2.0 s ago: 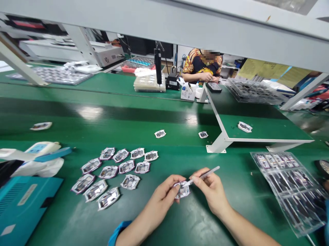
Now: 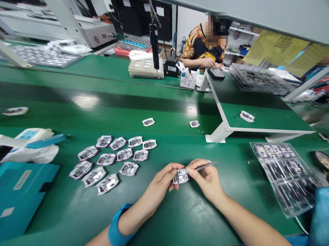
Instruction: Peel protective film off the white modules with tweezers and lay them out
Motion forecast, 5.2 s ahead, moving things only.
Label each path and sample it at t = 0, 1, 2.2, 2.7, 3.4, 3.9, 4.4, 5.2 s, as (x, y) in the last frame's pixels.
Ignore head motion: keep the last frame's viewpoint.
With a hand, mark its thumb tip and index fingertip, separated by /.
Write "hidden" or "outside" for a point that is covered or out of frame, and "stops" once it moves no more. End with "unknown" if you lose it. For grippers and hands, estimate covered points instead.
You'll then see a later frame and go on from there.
metal tweezers: (203, 167) (201, 165) (202, 164) (202, 164) (203, 165) (203, 171) (206, 180) (204, 174)
left hand: (179, 170)/(185, 171) (181, 173)/(186, 169) (181, 177)/(186, 171) (181, 177)/(187, 172) (179, 169)/(185, 167) (184, 169)/(185, 174) (183, 171)/(184, 177) (186, 170)/(184, 178)
right hand: (188, 169)/(189, 170) (190, 167)/(191, 166) (191, 167)/(192, 167) (191, 167)/(192, 168) (193, 167)/(193, 165) (190, 174)/(191, 173) (189, 181)/(189, 182) (190, 176)/(189, 177)

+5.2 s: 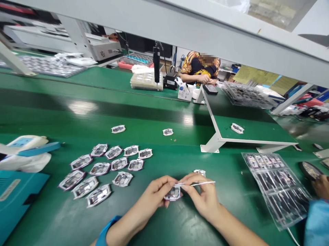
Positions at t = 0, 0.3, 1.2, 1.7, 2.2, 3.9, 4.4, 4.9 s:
metal tweezers: (197, 183) (198, 180) (198, 186) (200, 185) (209, 195) hidden hidden (200, 177)
white module with purple edge: (172, 193) (172, 192) (171, 188) (169, 185) (162, 177) (164, 130) stops
white module: (168, 132) (168, 132) (168, 132) (168, 132) (168, 132) hidden hidden (179, 182)
left hand: (180, 179)/(178, 188) (179, 182)/(179, 186) (176, 180)/(178, 182) (181, 191)/(176, 181) (179, 183)/(176, 173) unknown
right hand: (184, 186)/(183, 186) (185, 182)/(186, 183) (183, 186)/(183, 187) (187, 183)/(186, 184) (191, 192)/(192, 191) unknown

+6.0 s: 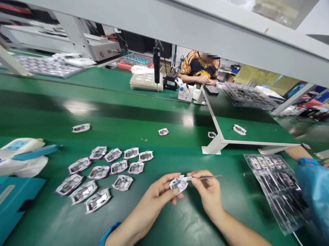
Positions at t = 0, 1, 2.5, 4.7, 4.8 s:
right hand: (192, 179)/(193, 178) (190, 179)/(190, 181) (191, 184)/(191, 184) (184, 191)/(189, 188) (192, 177)/(193, 177)

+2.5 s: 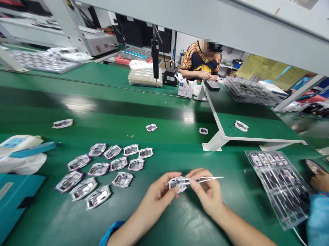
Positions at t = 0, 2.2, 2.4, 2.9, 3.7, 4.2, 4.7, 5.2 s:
metal tweezers: (205, 180) (203, 178) (205, 172) (201, 174) stops
right hand: (191, 181)/(191, 181) (184, 188)/(190, 185) (192, 175)/(193, 175) (190, 176)/(190, 177) (189, 173)/(191, 175) stops

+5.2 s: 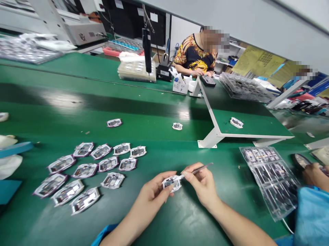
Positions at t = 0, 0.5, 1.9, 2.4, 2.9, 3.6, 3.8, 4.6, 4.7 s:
metal tweezers: (196, 170) (196, 175) (194, 172) (194, 174) (195, 176) (197, 175) (196, 176) (197, 182) (198, 182)
white module: (172, 183) (169, 186) (174, 186) (174, 187) (173, 188) (172, 189) (171, 190) (169, 192) (170, 192)
left hand: (177, 185)/(178, 175) (175, 180)/(176, 177) (174, 187)/(179, 180) (174, 188)/(179, 179) (174, 189)/(180, 180) (173, 177)/(175, 181) (173, 177)/(175, 183) (174, 179)/(173, 186) (174, 179)/(174, 186)
right hand: (185, 172)/(186, 174) (183, 178)/(183, 179) (183, 175)/(184, 176) (183, 177)/(185, 177) (183, 180)/(185, 181) (184, 178)/(186, 176) (184, 180)/(185, 179) (184, 184)/(185, 185) (184, 183)/(184, 184)

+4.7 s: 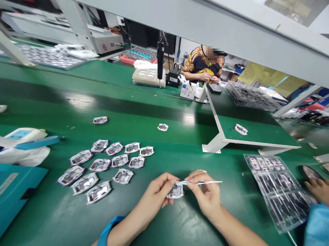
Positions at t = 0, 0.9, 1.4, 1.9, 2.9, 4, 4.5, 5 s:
metal tweezers: (202, 182) (202, 181) (201, 181) (202, 177) (202, 188) (205, 186) (208, 188) (212, 190)
white module: (175, 191) (174, 190) (176, 188) (177, 189) (174, 186) (168, 139) (162, 126) (162, 126)
left hand: (180, 178)/(179, 186) (180, 177)/(179, 185) (179, 181)/(181, 182) (180, 183)/(182, 184) (178, 180)/(179, 181) (182, 147)/(175, 136) unknown

